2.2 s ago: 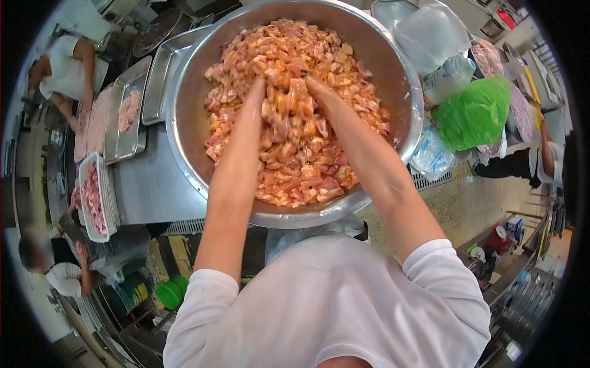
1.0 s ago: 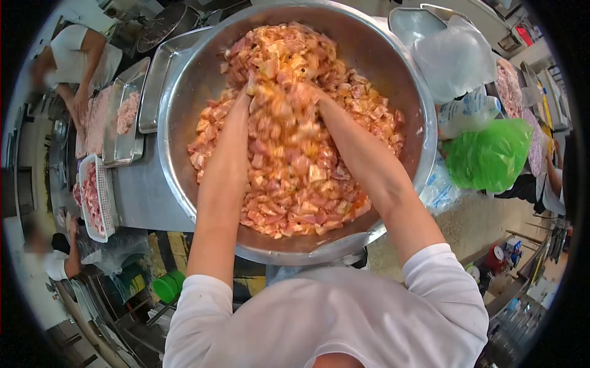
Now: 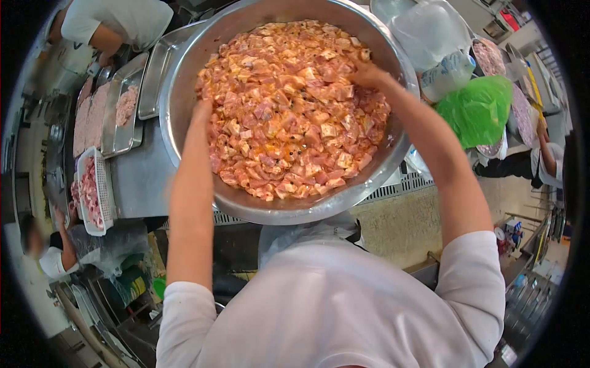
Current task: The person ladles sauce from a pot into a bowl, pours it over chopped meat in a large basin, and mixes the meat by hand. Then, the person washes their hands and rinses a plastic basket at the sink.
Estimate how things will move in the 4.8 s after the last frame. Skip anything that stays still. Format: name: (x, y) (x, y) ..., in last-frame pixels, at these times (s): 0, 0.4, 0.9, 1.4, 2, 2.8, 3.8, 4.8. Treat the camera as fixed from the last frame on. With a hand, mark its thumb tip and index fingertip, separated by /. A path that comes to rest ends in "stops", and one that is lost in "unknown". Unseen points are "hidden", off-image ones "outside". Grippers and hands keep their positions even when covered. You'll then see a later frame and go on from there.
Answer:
left hand: (212, 93)/(218, 98) (249, 75)/(250, 83) (242, 86)/(241, 91) (226, 90)/(239, 92) (212, 89)/(215, 95) (256, 69)/(264, 75) (206, 65)/(210, 66) (254, 53)/(263, 58)
right hand: (343, 77)/(349, 56) (297, 104)/(304, 98) (250, 145)/(258, 142) (340, 71)/(339, 74) (341, 70)/(341, 74) (302, 67)/(301, 73) (335, 36)/(337, 32) (281, 62)/(282, 64)

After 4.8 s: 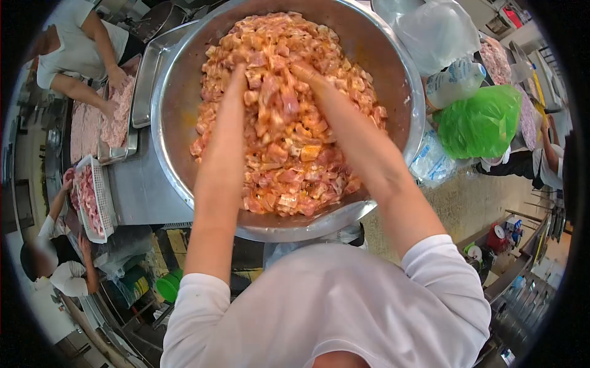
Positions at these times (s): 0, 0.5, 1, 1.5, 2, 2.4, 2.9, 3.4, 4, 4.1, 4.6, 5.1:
left hand: (247, 58)/(257, 63) (243, 65)/(248, 66) (213, 68)/(220, 69) (204, 69)/(204, 70) (226, 70)/(230, 73) (253, 77)/(259, 79) (222, 86)/(226, 86) (198, 79)/(206, 79) (188, 98)/(189, 95) (191, 99)/(194, 95) (226, 36)/(230, 37) (295, 85)/(296, 87)
right hand: (277, 67)/(278, 68) (294, 59)/(295, 58) (298, 36)/(300, 31) (330, 49)/(333, 50) (312, 56)/(318, 57) (291, 81)/(293, 80) (333, 60)/(324, 69) (337, 39)/(335, 36) (289, 21)/(289, 17) (287, 30)/(290, 29) (340, 77)/(337, 59) (321, 112)/(334, 108)

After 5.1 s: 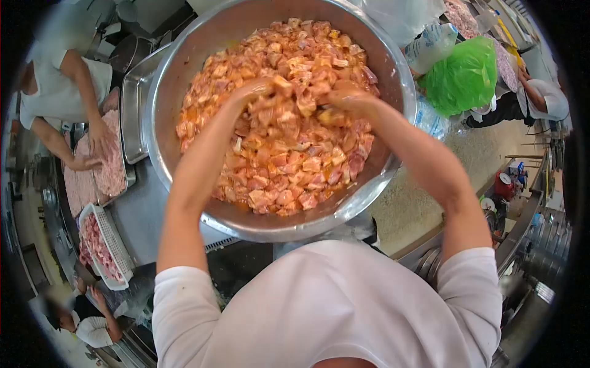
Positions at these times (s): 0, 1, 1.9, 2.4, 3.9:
left hand: (284, 82)/(284, 85) (203, 127)/(212, 126) (229, 92)/(240, 93) (230, 112)/(236, 120) (179, 115)/(184, 115)
right hand: (316, 101)/(326, 96) (321, 56)/(327, 55) (269, 72)/(268, 72) (282, 76)/(283, 84) (304, 27)/(301, 24)

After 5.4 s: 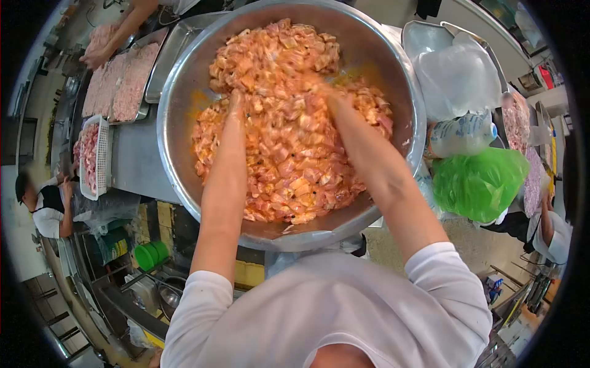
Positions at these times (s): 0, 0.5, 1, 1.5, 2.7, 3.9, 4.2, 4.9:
marinated chopped meat: (286, 124) (283, 123) (291, 125) (286, 123) (286, 124) (297, 130) (290, 128) (290, 127)
left hand: (240, 76)/(249, 75) (207, 102)/(213, 100) (206, 98)/(208, 99) (214, 85)/(217, 88) (207, 71)/(216, 72) (228, 84)/(233, 87) (245, 109)/(249, 111) (238, 106)/(241, 109)
right hand: (308, 78)/(308, 77) (326, 60)/(323, 61) (338, 49)/(341, 47) (318, 57)/(318, 60) (298, 36)/(297, 33) (333, 112)/(336, 107) (314, 181)/(313, 174) (242, 155)/(254, 147)

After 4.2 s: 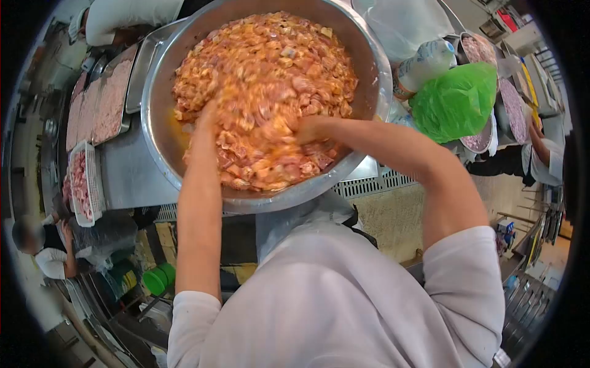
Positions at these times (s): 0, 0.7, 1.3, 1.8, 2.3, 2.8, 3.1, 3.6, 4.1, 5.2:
left hand: (221, 95)/(225, 98) (214, 86)/(217, 92) (224, 66)/(233, 66) (209, 83)/(216, 87) (194, 99)/(189, 108) (177, 87)/(177, 91) (228, 73)/(230, 76) (203, 80)/(209, 81) (184, 75)/(188, 77) (190, 80)/(191, 83)
right hand: (298, 139)/(296, 135) (225, 129)/(235, 123) (265, 55)/(265, 57) (284, 59)/(284, 69) (312, 48)/(315, 55) (306, 26)/(310, 25) (281, 54)/(283, 56) (287, 39)/(287, 44) (299, 26)/(298, 28) (249, 19)/(251, 23)

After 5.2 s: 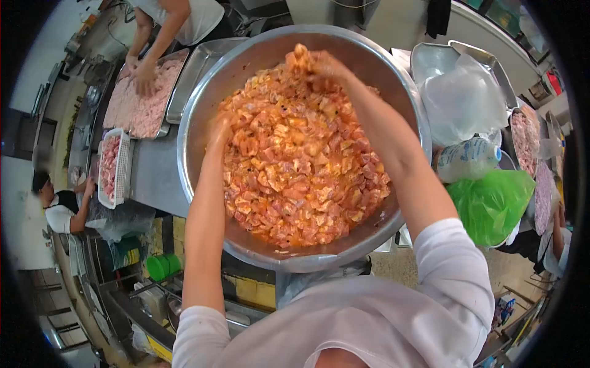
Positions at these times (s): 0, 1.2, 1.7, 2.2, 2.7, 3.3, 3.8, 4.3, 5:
marinated chopped meat: (302, 155) (300, 145) (300, 147) (301, 156) (294, 103) (294, 103) (294, 103) hidden hidden
left hand: (232, 114)/(233, 115) (254, 143)/(257, 143) (250, 152)/(251, 152) (249, 171)/(248, 160) (200, 305)/(196, 299) (182, 326)/(181, 324) (146, 304)/(146, 303) (127, 292)/(127, 291) (106, 280)/(107, 280)
right hand: (301, 66)/(302, 69) (322, 195)/(327, 189) (289, 183)/(281, 169) (295, 142)/(290, 136) (187, 314)/(180, 309) (177, 323)/(173, 317) (141, 299)/(141, 294) (126, 287)/(127, 284) (107, 278)/(108, 276)

